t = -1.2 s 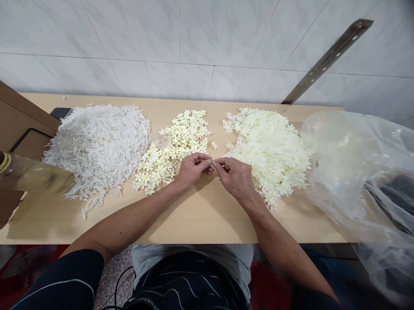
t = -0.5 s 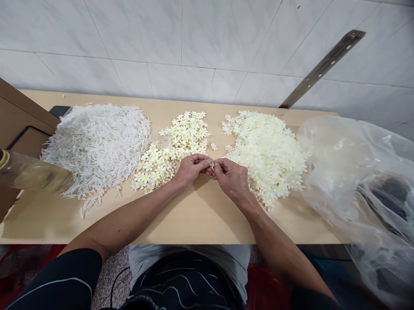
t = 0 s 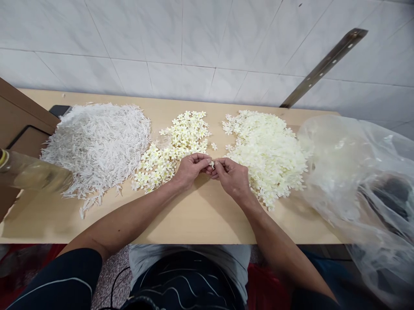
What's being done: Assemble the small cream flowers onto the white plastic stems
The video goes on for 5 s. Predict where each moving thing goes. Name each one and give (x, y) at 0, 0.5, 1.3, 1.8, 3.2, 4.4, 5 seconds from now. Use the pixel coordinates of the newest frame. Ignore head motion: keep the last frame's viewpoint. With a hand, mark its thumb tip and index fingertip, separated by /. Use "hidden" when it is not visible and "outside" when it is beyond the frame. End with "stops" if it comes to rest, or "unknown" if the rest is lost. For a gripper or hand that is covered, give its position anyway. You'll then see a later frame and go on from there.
right hand: (215, 162)/(212, 165) (216, 163)/(214, 166) (219, 159)/(219, 165) (235, 159)/(232, 159) (219, 159)/(221, 168) (225, 153)/(217, 149) (218, 149)/(219, 146)

